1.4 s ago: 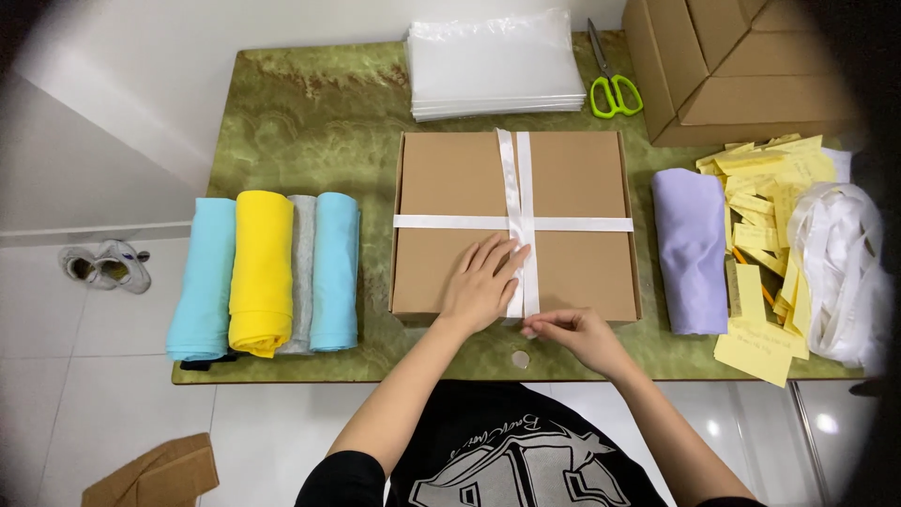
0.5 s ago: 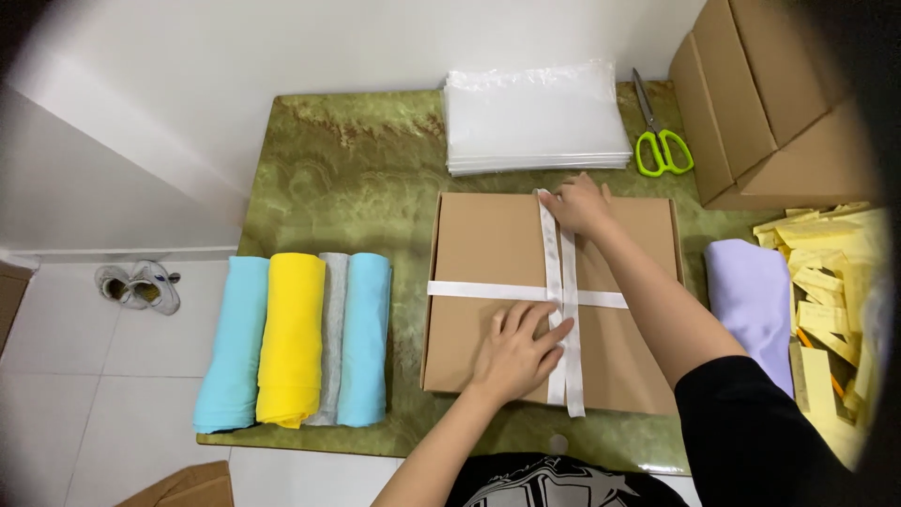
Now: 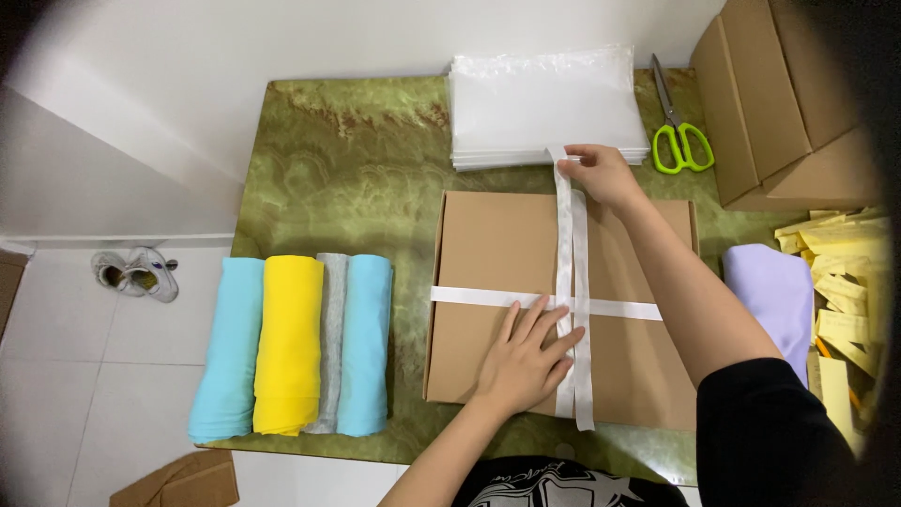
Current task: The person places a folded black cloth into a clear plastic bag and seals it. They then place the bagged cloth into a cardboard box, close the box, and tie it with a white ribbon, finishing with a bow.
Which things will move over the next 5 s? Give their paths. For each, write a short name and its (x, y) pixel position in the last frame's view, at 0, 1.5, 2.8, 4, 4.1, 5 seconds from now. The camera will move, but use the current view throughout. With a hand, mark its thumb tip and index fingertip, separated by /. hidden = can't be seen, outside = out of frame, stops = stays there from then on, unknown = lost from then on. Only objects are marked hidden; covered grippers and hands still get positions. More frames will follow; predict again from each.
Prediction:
white satin ribbon: (570, 304) (563, 311) (564, 319) (557, 321) (557, 319) (558, 313)
left hand: (569, 360)/(582, 331) (564, 351)/(569, 316) (554, 344)/(556, 308) (560, 346)/(555, 310) (558, 345)/(554, 312) (575, 336)/(572, 330)
right hand: (559, 166)/(563, 152) (579, 201)/(567, 202) (557, 359)/(560, 350) (680, 220)/(667, 221) (628, 233)/(629, 230) (581, 301)/(586, 299)

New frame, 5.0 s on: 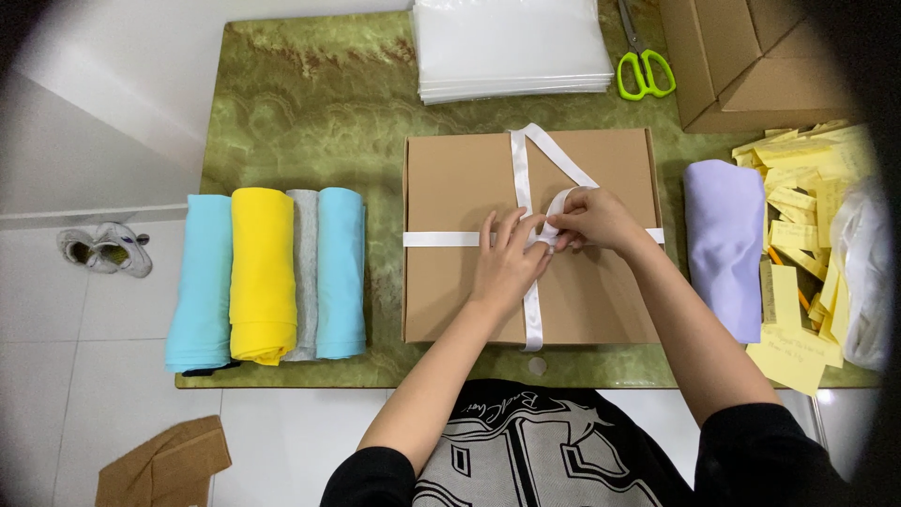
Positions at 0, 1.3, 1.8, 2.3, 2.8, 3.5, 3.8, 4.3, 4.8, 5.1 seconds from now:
white satin ribbon: (529, 237) (533, 245) (535, 251) (534, 253) (538, 254) stops
left hand: (545, 256)/(542, 250) (552, 296)/(544, 293) (526, 285)/(512, 262) (539, 288)/(516, 275) (540, 304)/(529, 297) (487, 243)/(493, 243) (506, 263)/(483, 222) (527, 259)/(502, 204) (534, 266)/(510, 202) (532, 292)/(514, 213)
right hand: (550, 223)/(556, 223) (555, 280)/(547, 271) (552, 319)/(554, 318) (544, 353)/(546, 351) (542, 250)/(538, 225) (543, 343)/(519, 340) (539, 328)/(516, 321) (542, 308)/(522, 300) (533, 302)/(515, 296) (530, 308)/(512, 303)

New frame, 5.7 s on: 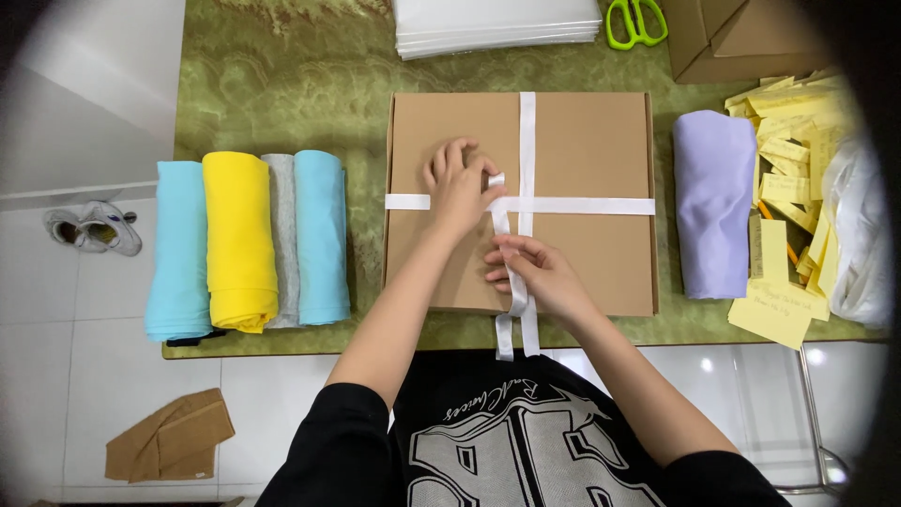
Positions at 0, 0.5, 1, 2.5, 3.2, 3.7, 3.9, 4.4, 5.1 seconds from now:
white satin ribbon: (521, 204) (518, 200) (524, 199) (518, 203) (516, 201) (516, 197) (512, 195) (519, 214) (546, 221)
flat brown cardboard box: (521, 201) (521, 201) (521, 201) (521, 201) (521, 201) (521, 201) (514, 196) (523, 217) (542, 218)
left hand: (505, 192)/(491, 176) (517, 115)/(501, 71) (520, 211)/(513, 182) (529, 218)/(507, 205) (521, 222)/(509, 216) (518, 220)/(511, 218) (511, 214)/(506, 215) (500, 210)/(516, 203) (524, 230)/(546, 215)
right hand: (505, 255)/(493, 241) (509, 147)/(502, 151) (516, 71)/(513, 70) (523, 248)/(525, 239) (509, 105)/(513, 108) (520, 95)/(519, 97) (541, 90)/(541, 95) (582, 177)/(583, 186) (699, 213)/(746, 179)

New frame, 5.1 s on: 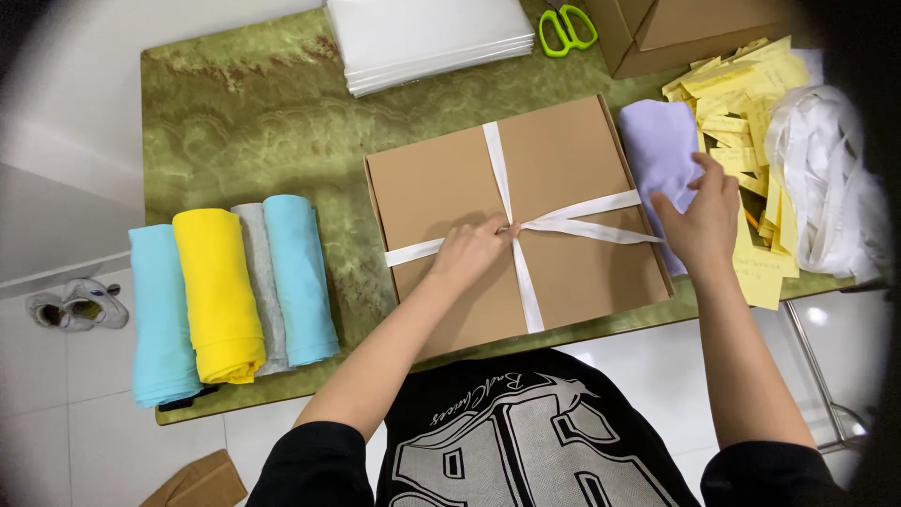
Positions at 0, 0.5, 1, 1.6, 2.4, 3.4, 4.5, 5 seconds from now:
white satin ribbon: (517, 228) (505, 233) (491, 246) (492, 243) (494, 253) stops
flat brown cardboard box: (512, 225) (503, 231) (496, 247) (493, 243) stops
left hand: (497, 239)/(516, 222) (483, 244)/(504, 240) (473, 256)/(471, 254) (493, 204)/(496, 223) (497, 233)/(501, 243) (503, 245)/(508, 233) (502, 255)/(514, 249) (502, 249)/(515, 239)
right hand: (657, 197)/(693, 159) (542, 233)/(558, 226) (530, 244)/(536, 264) (532, 218)/(540, 241) (510, 236)/(507, 251) (502, 252)/(481, 238) (522, 233)/(531, 215) (511, 245)/(507, 237)

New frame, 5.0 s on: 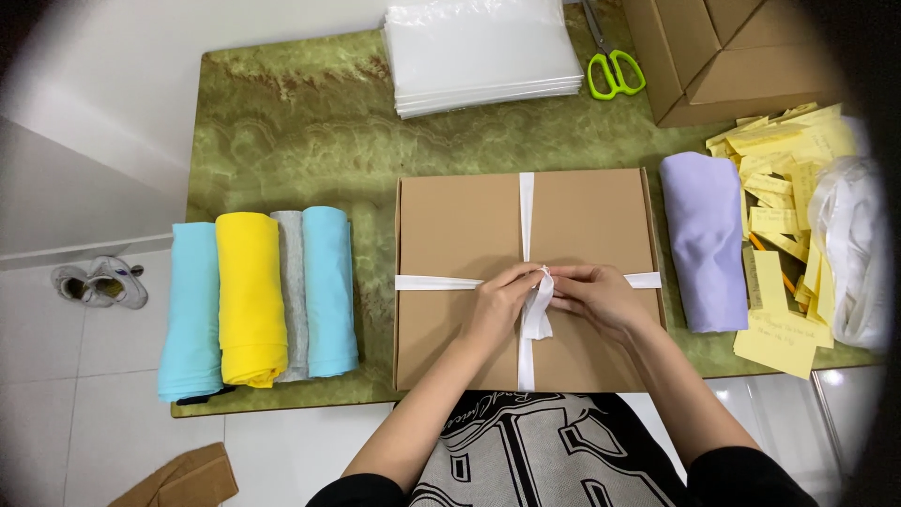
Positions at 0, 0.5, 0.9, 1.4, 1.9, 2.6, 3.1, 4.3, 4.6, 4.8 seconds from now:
left hand: (534, 285)/(548, 276) (529, 290)/(536, 283) (485, 280)/(486, 279) (541, 289)/(537, 272) (529, 271)/(528, 268) (540, 286)/(533, 280) (535, 266)/(526, 268) (509, 301)/(504, 294) (498, 265)/(496, 263) (508, 257)/(507, 254)
right hand: (544, 283)/(540, 273) (551, 280)/(553, 276) (576, 283)/(575, 279) (565, 265)/(562, 259) (550, 258)/(552, 253) (537, 262)/(535, 261) (550, 284)/(554, 281) (537, 294)/(532, 284) (534, 291)/(537, 290) (531, 301)/(534, 301)

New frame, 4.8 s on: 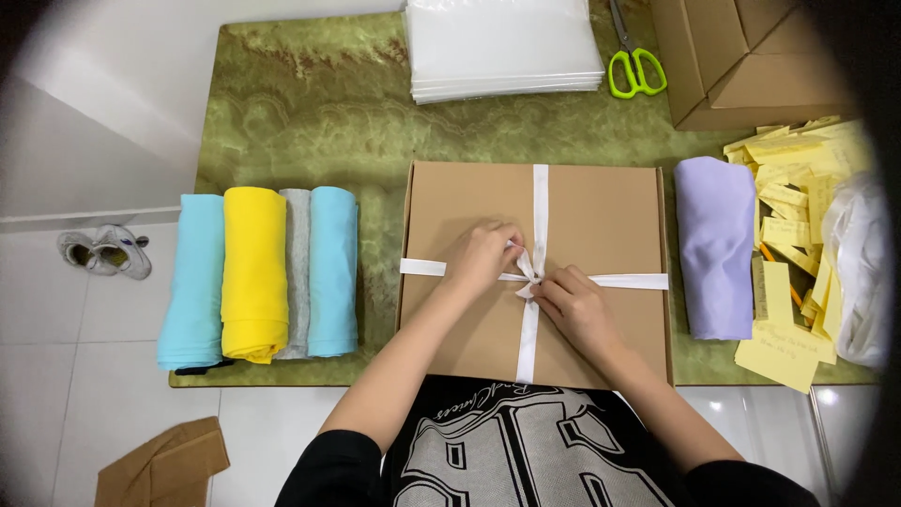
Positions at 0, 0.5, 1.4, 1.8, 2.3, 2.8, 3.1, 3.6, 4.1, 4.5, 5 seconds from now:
left hand: (517, 251)/(517, 248) (540, 297)/(520, 291) (502, 294)/(496, 294) (489, 289)/(484, 289) (509, 319)/(522, 287) (504, 294)/(508, 292) (505, 297)/(505, 299) (534, 279)/(516, 264) (511, 269)/(511, 269) (493, 269)/(497, 267) (505, 264)/(501, 223)
right hand: (537, 297)/(541, 297) (554, 287)/(561, 277) (570, 316)/(574, 313) (575, 323)/(579, 323) (556, 308)/(577, 284) (539, 290)/(534, 284) (535, 273)/(541, 274) (565, 264)/(571, 258) (561, 265)/(562, 267) (581, 283)/(580, 282) (615, 272)/(625, 267)

